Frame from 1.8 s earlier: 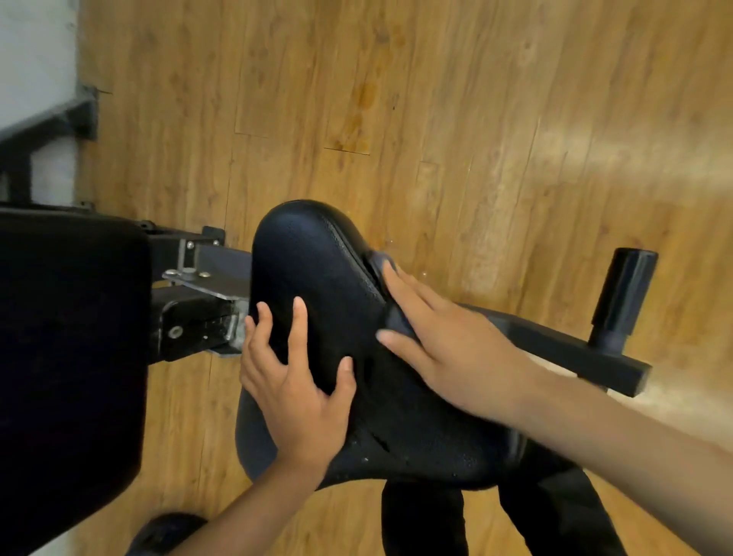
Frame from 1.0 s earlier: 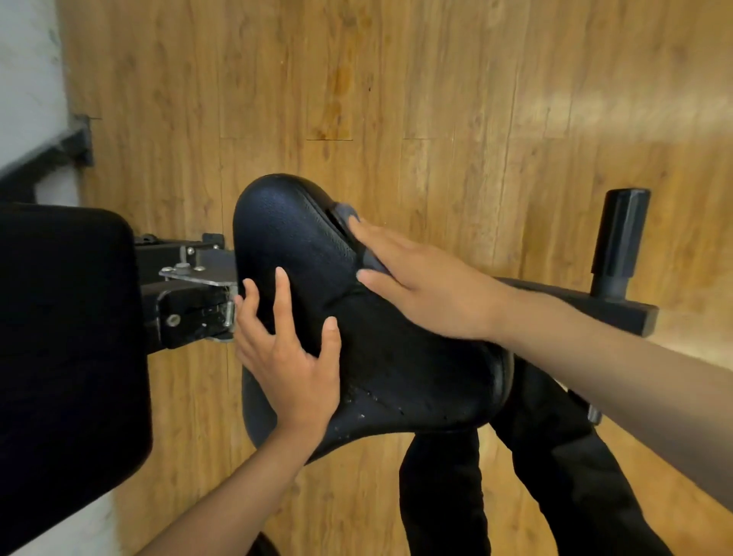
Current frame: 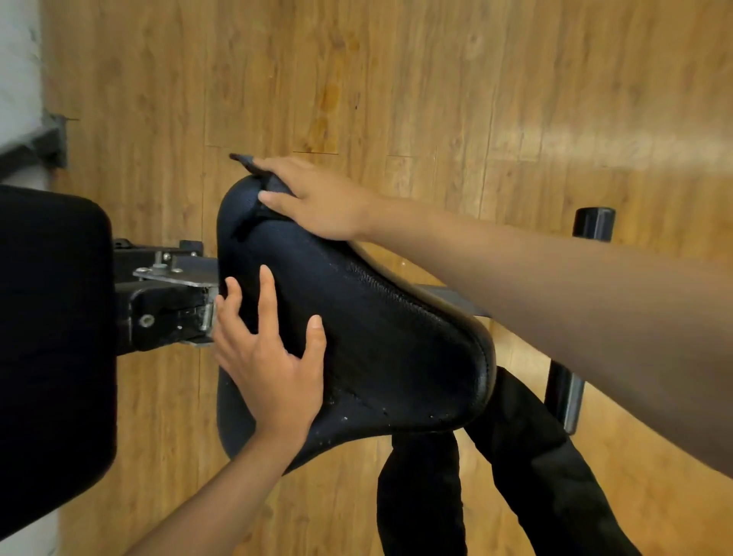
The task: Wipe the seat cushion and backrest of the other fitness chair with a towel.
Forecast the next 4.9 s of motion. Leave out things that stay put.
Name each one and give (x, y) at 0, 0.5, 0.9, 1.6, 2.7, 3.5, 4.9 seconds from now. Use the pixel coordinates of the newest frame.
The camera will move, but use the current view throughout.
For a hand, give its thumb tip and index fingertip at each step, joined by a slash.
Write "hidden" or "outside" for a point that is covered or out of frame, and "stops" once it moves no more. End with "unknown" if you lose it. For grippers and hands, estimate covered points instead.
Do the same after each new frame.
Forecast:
dark grey towel: (265, 187) (406, 286) (433, 319) (465, 345) (463, 372) (448, 356) (417, 409)
left hand: (310, 313)/(261, 270) (310, 313)/(265, 268) (311, 316)/(264, 269) (361, 414)/(348, 344) (361, 433)/(361, 379) (360, 438)/(360, 378) (360, 432)/(351, 364)
right hand: (273, 195)/(273, 154) (386, 289)/(390, 286) (430, 350)/(445, 297) (448, 364)/(495, 319) (429, 389)/(486, 342) (426, 369)/(466, 327) (410, 424)/(414, 392)

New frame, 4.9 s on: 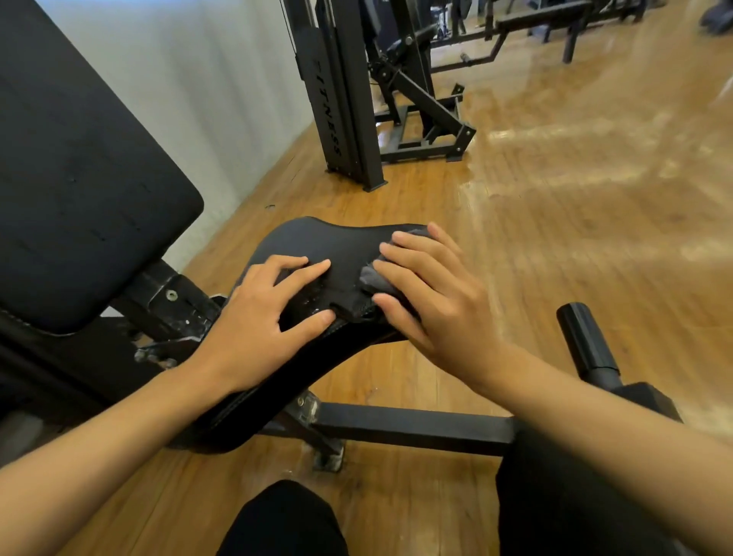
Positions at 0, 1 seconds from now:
dark grey towel: (384, 277) (298, 322)
left hand: (328, 308)/(331, 259) (268, 343)/(287, 298)
right hand: (376, 282)/(380, 261) (349, 347)/(296, 357)

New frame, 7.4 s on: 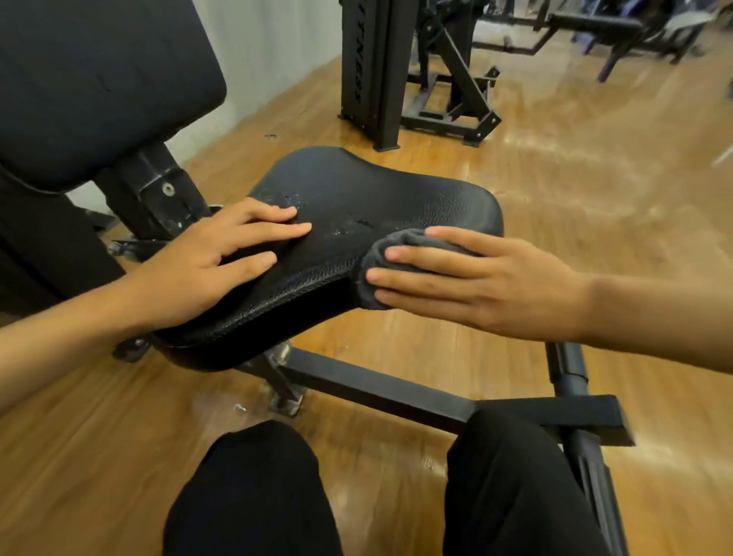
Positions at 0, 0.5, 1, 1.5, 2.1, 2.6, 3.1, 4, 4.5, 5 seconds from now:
dark grey towel: (399, 264) (429, 240) (406, 183) (377, 169) (429, 186) (430, 172) (353, 171) (346, 200) (385, 170) (331, 149)
left hand: (273, 253)/(306, 226) (271, 251)/(305, 231) outside/(163, 27) (106, 47)/(135, 36) (115, 45)/(158, 50) (117, 62)/(169, 57) (110, 76)/(179, 50) (118, 76)/(182, 52) (121, 70)/(181, 58) (118, 84)/(182, 61)
right hand: (431, 287)/(379, 281) (426, 199)/(415, 193) (383, 187)/(407, 169) (360, 176)/(367, 171) (424, 202)/(415, 193) (411, 202)/(423, 181) (347, 188)/(345, 175) (348, 220)/(338, 206) (389, 172)/(396, 165) (301, 167)/(318, 151)

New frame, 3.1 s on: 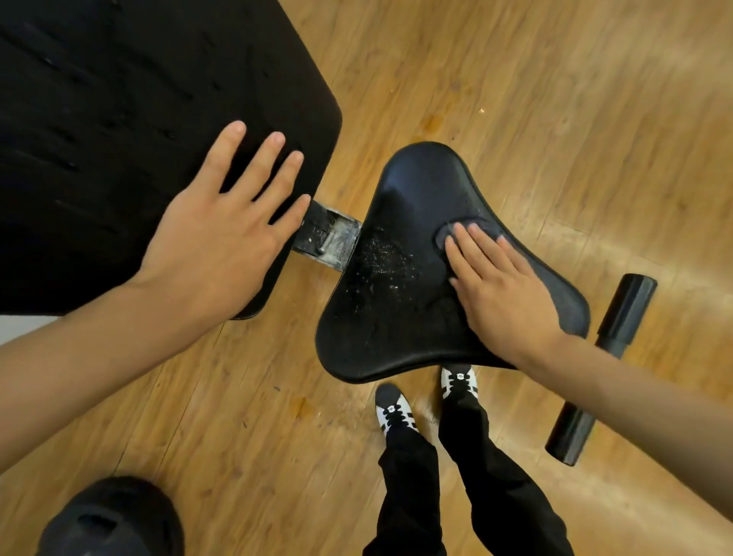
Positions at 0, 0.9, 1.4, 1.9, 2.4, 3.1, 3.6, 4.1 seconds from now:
dark grey towel: (467, 241) (455, 282) (500, 241) (449, 181) (416, 168) (401, 295) (382, 279) (380, 231)
left hand: (280, 244)/(319, 181) (287, 247)/(323, 183) (291, 249)/(321, 185) (288, 253)/(323, 189) (285, 258)/(320, 190) (296, 253)/(318, 185) (300, 253)/(318, 186) (308, 258)/(319, 188)
right hand: (458, 273)/(459, 234) (454, 319)/(447, 281) (502, 258)/(515, 225) (417, 213)/(435, 167) (407, 181)/(423, 145) (394, 347)/(383, 301) (383, 322)/(368, 285) (373, 268)/(362, 235)

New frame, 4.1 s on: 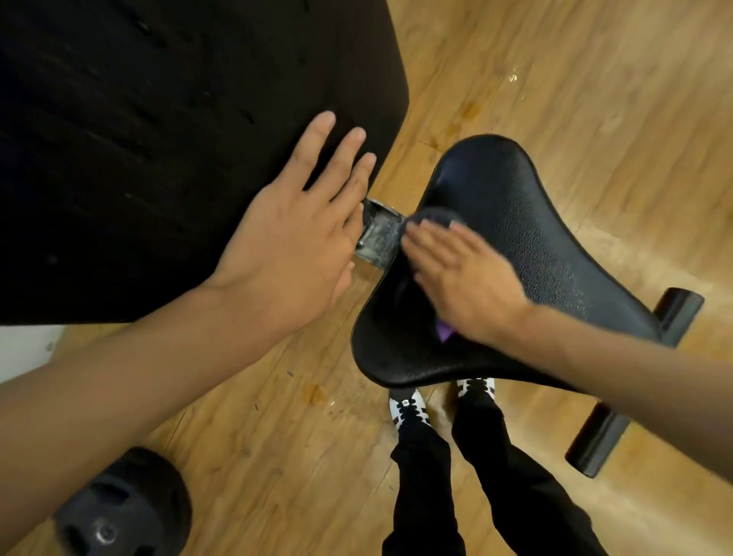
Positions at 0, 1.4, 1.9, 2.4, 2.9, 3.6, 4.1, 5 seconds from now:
dark grey towel: (431, 229) (383, 330) (371, 339) (430, 232) (444, 161) (352, 329) (408, 305) (361, 334)
right hand: (421, 269)/(409, 232) (375, 331)/(365, 301) (361, 344)/(366, 308) (402, 278)/(398, 231) (416, 188)/(441, 175) (335, 370)/(317, 343) (414, 348)/(394, 310) (386, 397)/(363, 369)

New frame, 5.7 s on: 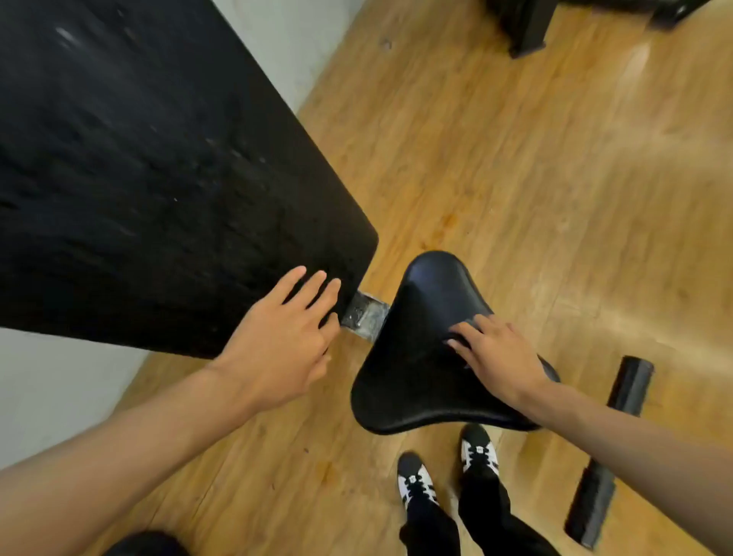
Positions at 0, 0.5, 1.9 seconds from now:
dark grey towel: (460, 340) (422, 59) outside
left hand: (334, 348)/(341, 298) (138, 263)/(123, 184) (33, 191)/(4, 77)
right hand: (451, 339)/(455, 335) (348, 59)/(399, 74) outside

